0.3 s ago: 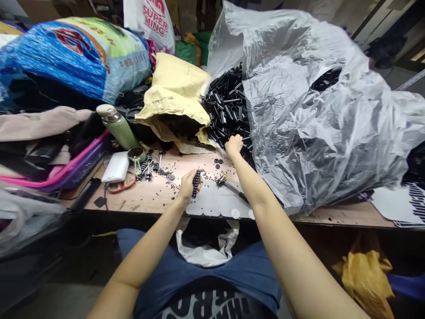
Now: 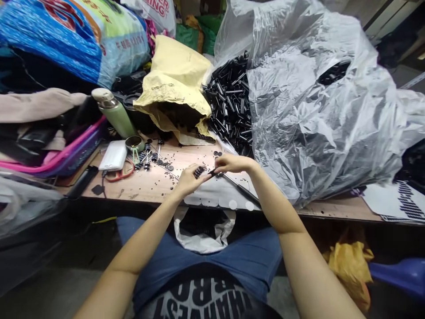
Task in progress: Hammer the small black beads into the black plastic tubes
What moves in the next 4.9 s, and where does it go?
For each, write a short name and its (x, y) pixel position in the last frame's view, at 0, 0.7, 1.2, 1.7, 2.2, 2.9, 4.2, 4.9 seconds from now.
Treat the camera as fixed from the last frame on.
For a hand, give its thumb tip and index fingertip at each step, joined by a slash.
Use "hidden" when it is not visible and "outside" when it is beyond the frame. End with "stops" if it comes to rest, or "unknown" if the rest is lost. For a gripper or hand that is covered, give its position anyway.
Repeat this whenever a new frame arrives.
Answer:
small hammer with black handle: (238, 187) (238, 187) (238, 187) (238, 187) (231, 192) (228, 194) (242, 190) (242, 190)
black bead strip: (199, 172) (202, 187) (205, 193) hidden hidden hidden hidden hidden
black plastic tube: (214, 172) (213, 188) (209, 190) (210, 189) (208, 188) (207, 188) hidden hidden
left hand: (207, 171)/(204, 168) (206, 171)/(212, 171) (211, 174)/(213, 178) (210, 192)/(215, 184) (212, 194)/(215, 184) (205, 192)/(212, 184) (208, 167)/(237, 170) (187, 98)/(184, 93)
right hand: (217, 163)/(219, 163) (210, 206)/(214, 167) (205, 209)/(211, 172) (223, 191)/(229, 179) (234, 199)/(234, 206) (235, 200)/(235, 207) (408, 25)/(306, 59) unknown

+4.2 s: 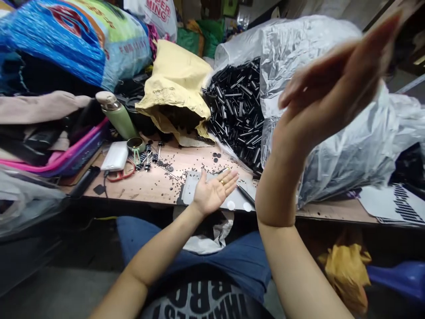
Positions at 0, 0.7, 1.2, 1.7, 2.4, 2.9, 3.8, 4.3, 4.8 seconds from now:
bunch of black bead strips: hidden hidden hidden (203, 142) (207, 154) (197, 152) stops
black plastic tube: hidden hidden hidden hidden hidden hidden (227, 135) (207, 165) (216, 190)
left hand: (205, 166)/(234, 169) (186, 99)/(183, 94) unknown

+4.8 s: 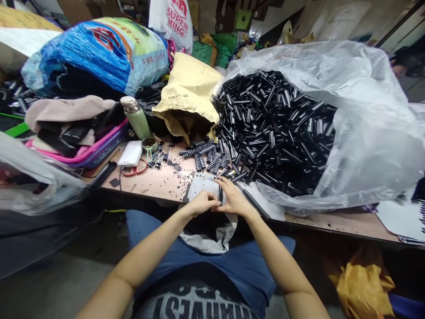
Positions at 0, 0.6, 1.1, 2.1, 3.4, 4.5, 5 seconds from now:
small hammer with black handle: (249, 197) (249, 197) (249, 197) (249, 197) (232, 201) (250, 202) (250, 202)
black plastic tube: (220, 192) (225, 197) (218, 196) (220, 195) (211, 197) (193, 222) hidden
black bead strip: hidden (195, 166) (209, 193) hidden hidden hidden hidden
left hand: (220, 202)/(215, 206) (199, 157)/(201, 155) (214, 176)/(218, 176) (218, 199)/(225, 192) (226, 210)/(223, 191) (195, 225)/(195, 218) (188, 217)/(187, 215)
right hand: (213, 210)/(214, 181) (218, 209)/(225, 184) (210, 215)/(223, 176) (233, 198)/(240, 189) (235, 219)/(233, 219) unknown

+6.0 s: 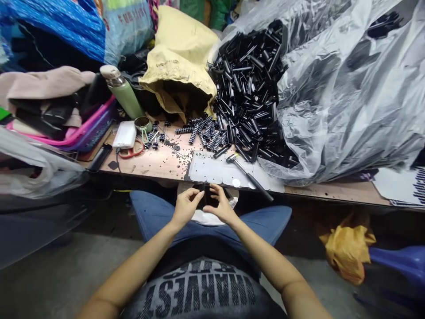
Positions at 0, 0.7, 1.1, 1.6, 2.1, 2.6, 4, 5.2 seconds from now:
small hammer with black handle: (250, 176) (250, 176) (250, 176) (250, 176) (250, 176) (250, 176) (247, 171) (267, 167)
black plastic tube: (207, 196) (231, 176) (237, 167) (233, 170) (218, 167) (218, 173) (217, 172) hidden
black bead strip: hidden hidden (194, 134) (208, 159) (213, 167) hidden hidden hidden
left hand: (202, 192)/(202, 196) (198, 139)/(196, 133) (198, 138)/(198, 132) (208, 143)/(214, 146) (219, 149)/(222, 154) (224, 159)/(226, 161) (231, 185)/(229, 168) (231, 169)/(228, 176)
right hand: (207, 200)/(210, 187) (226, 177)/(234, 163) (231, 171)/(245, 155) (223, 182)/(237, 154) (216, 182)/(219, 147) (215, 185)/(223, 155) (248, 183)/(244, 187) (224, 179)/(235, 151)

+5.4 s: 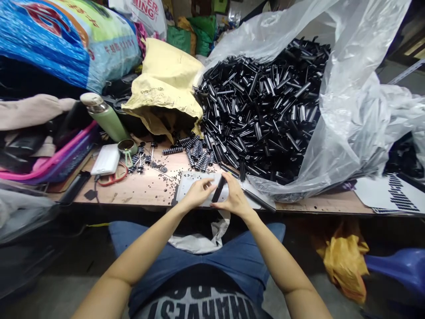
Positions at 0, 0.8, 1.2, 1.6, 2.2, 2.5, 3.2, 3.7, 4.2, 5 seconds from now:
small hammer with black handle: (252, 195) (252, 195) (252, 195) (252, 195) (252, 195) (252, 195) (228, 192) (229, 187) (237, 186) (247, 191)
black plastic tube: (218, 190) (226, 195) (211, 191) (207, 189) (209, 193) (213, 189) (205, 191) (213, 202) hidden hidden
black bead strip: hidden (196, 171) (198, 184) (202, 192) hidden hidden hidden hidden hidden hidden
left hand: (215, 179)/(214, 177) (197, 157)/(201, 158) (203, 168)/(209, 167) (209, 173)/(210, 178) (212, 183)/(213, 182) (208, 193)/(215, 187) (220, 202)/(219, 185) (212, 197)/(214, 193) (178, 162)/(179, 159) (202, 174)/(197, 174)
right hand: (212, 204)/(220, 173) (219, 208)/(229, 178) (204, 212)/(215, 170) (200, 210)/(209, 171) (202, 206)/(210, 178) (226, 192)/(232, 181) (228, 196)/(225, 200) (232, 191)/(234, 196) (233, 170)/(231, 173) (198, 196)/(200, 162)

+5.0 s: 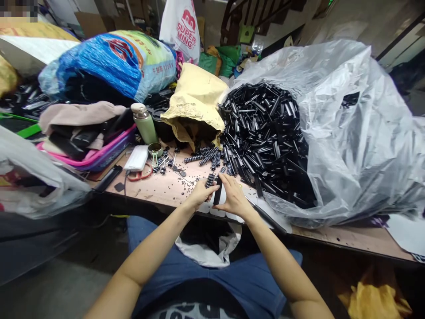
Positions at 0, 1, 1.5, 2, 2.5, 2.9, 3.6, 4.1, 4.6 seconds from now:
small hammer with black handle: (261, 213) (261, 213) (261, 213) (261, 213) (246, 211) (222, 213) (246, 203) stops
black plastic tube: (218, 191) (226, 196) (220, 197) (225, 200) (220, 198) (218, 202) hidden hidden hidden
black bead strip: (210, 181) (214, 192) (216, 200) hidden hidden hidden hidden hidden hidden
black bead strip: hidden hidden hidden hidden hidden hidden hidden (224, 186) (214, 187)
left hand: (221, 185)/(215, 185) (219, 177)/(223, 181) (224, 181)/(225, 187) (222, 203)/(228, 198) (218, 201)/(226, 197) (228, 212)/(229, 196) (224, 172)/(225, 166) (226, 188)/(223, 190) (218, 189)/(219, 183)
right hand: (213, 206)/(220, 174) (220, 215)/(232, 179) (213, 213)/(224, 180) (237, 205)/(244, 195) (249, 218)/(248, 223) (226, 218)/(226, 221) (246, 200)/(248, 199) (235, 179)/(233, 178) (235, 179)/(234, 176)

